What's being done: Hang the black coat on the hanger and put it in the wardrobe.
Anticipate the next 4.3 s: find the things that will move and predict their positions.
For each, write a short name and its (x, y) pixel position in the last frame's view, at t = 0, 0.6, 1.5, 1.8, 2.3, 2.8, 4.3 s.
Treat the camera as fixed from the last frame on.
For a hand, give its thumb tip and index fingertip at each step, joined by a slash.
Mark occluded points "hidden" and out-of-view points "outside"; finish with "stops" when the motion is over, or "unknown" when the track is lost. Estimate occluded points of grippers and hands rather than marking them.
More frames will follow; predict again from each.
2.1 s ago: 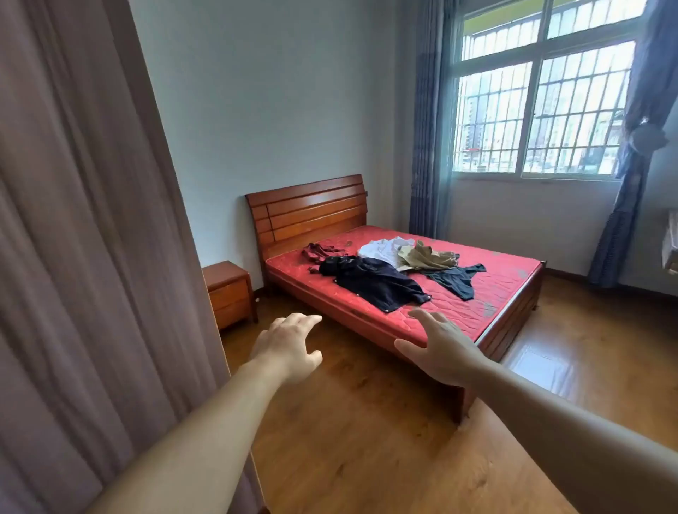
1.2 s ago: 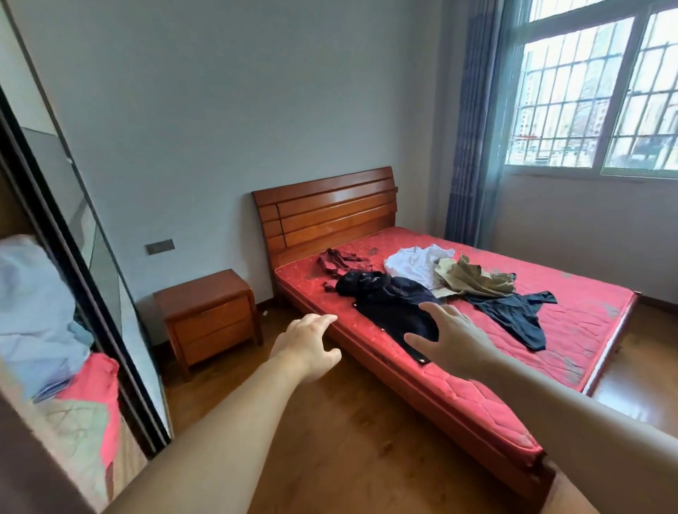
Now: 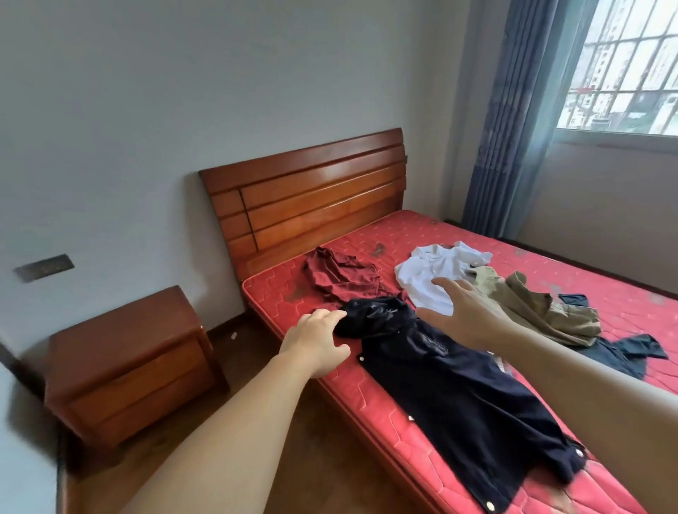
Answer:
black coat: (461, 392) (461, 392) (461, 392) (420, 385) (418, 354) (451, 290) (641, 308)
left hand: (346, 342)/(345, 306) (373, 254)/(374, 238) (390, 303)/(389, 291) (388, 310)/(383, 307) (404, 280)/(400, 281) (448, 214)/(447, 216) (550, 53)/(548, 78)
right hand: (416, 307)/(431, 276) (416, 228)/(429, 221) (410, 304)/(425, 304) (405, 312)/(421, 318) (427, 291)/(423, 294) (469, 218)/(469, 225) outside/(576, 33)

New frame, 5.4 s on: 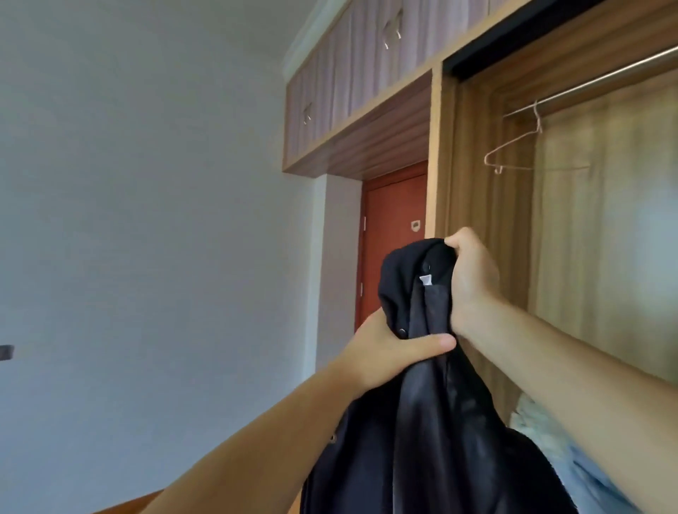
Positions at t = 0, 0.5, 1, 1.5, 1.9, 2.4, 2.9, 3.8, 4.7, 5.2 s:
black coat: (429, 419) (572, 391) (584, 314) (596, 271) (611, 235) (631, 217) (627, 226) (587, 241) (569, 317) (561, 420)
blue wire hanger: hidden outside outside outside outside outside outside (660, 170) outside outside
left hand: (452, 339)/(445, 319) (579, 341)/(582, 333) (603, 260)/(605, 266) (604, 204)/(595, 212) (608, 172)/(597, 182) (640, 164)/(630, 170) (635, 178)/(624, 186) (590, 197)/(588, 199) (577, 262)/(574, 255) (543, 298)/(544, 296)
right hand: (440, 241)/(435, 252) (557, 226)/(580, 259) (625, 182)/(625, 207) (649, 180)/(659, 181) (674, 124)/outside outside outside (620, 183)/(622, 186) (594, 235)/(608, 240) (577, 331)/(602, 336)

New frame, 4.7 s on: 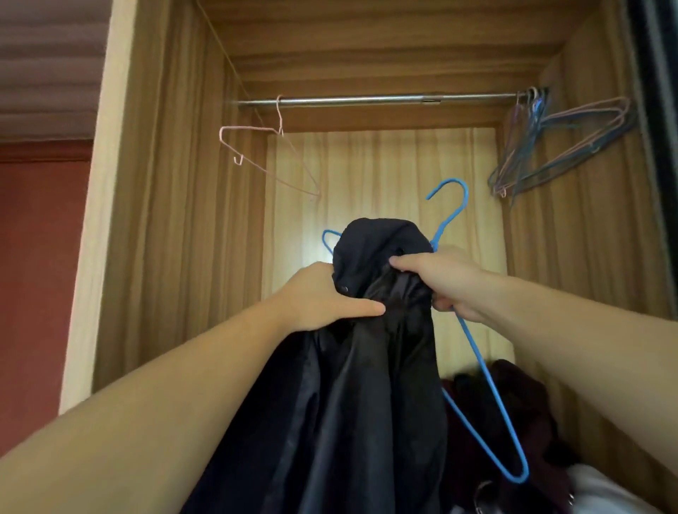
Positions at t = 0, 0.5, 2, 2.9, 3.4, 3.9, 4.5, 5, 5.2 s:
black coat: (344, 387) outside hidden hidden hidden hidden hidden hidden hidden
blue wire hanger: (453, 313) outside hidden hidden hidden hidden hidden hidden outside
left hand: (384, 305)/(370, 293) (425, 426)/(425, 419) unknown
right hand: (393, 262)/(412, 269) outside unknown

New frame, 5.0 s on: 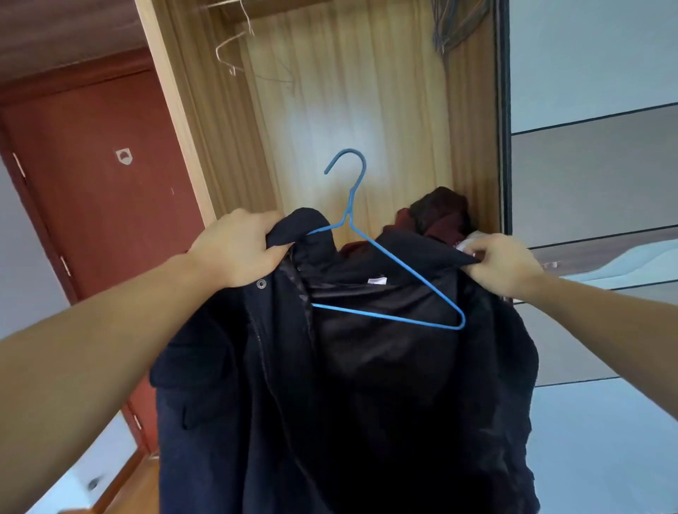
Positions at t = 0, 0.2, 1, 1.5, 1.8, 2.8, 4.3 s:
black coat: (350, 387) (354, 378) (407, 316) (388, 338) (379, 343) (421, 352) (466, 187)
blue wire hanger: (360, 265) (357, 255) (380, 175) (411, 233) (375, 247) (390, 244) outside
left hand: (292, 233)/(277, 246) (296, 230)/(283, 241) (320, 177)/(305, 193) (339, 212)/(326, 222) (285, 217)/(282, 218) (349, 217)/(345, 213) (546, 112)/(405, 25)
right hand: (461, 264)/(459, 270) (444, 247)/(430, 241) (417, 188)/(451, 180) (366, 183)/(389, 207) (342, 215)/(352, 237) (358, 201)/(362, 218) outside

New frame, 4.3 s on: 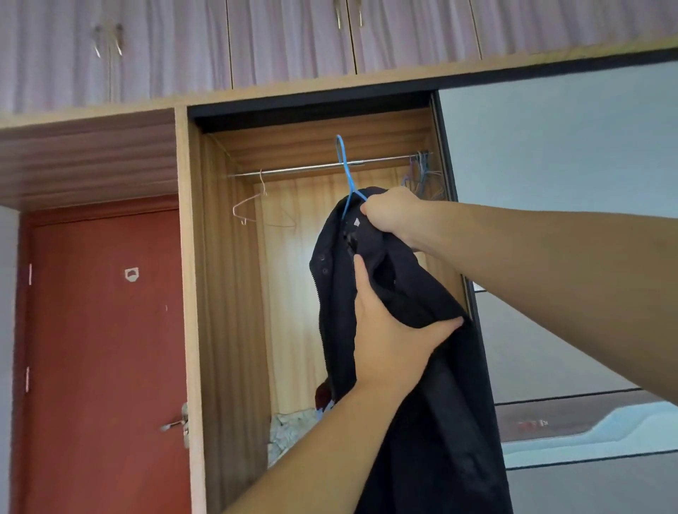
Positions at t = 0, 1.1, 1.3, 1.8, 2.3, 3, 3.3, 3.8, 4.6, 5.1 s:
black coat: (413, 371) (350, 284) (340, 283) (353, 269) (353, 250) (342, 238) (343, 236) (351, 242) (359, 275) (353, 296)
blue wire hanger: (351, 193) (331, 196) (324, 199) (346, 202) (348, 197) (341, 183) (341, 188) (342, 197) stops
left hand: (466, 321)/(359, 248) (372, 257)/(363, 245) (358, 257)/(350, 240) (367, 248)/(360, 246) (361, 238)/(357, 238) (341, 219)/(339, 215) (343, 222)/(340, 217) (357, 233)/(352, 224) (362, 258)/(349, 247) (351, 297)/(339, 274)
right hand: (367, 211)/(365, 219) (347, 203)/(352, 207) (338, 203)/(339, 210) (355, 206)/(358, 208) (357, 202)/(357, 203) (344, 189)/(345, 187) (345, 192)/(347, 191) (348, 202)/(351, 202) (364, 235)/(375, 231) (370, 285)/(387, 269)

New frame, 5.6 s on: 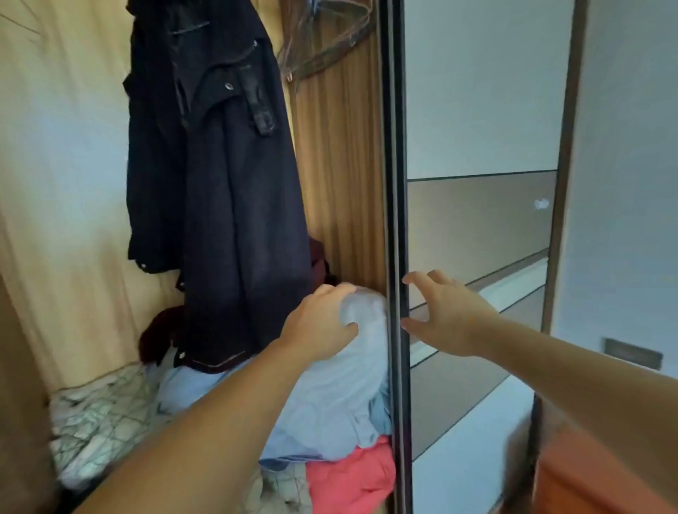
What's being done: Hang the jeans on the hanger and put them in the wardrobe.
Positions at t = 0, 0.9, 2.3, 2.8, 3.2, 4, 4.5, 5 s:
left hand: (352, 322)/(354, 286) outside unknown

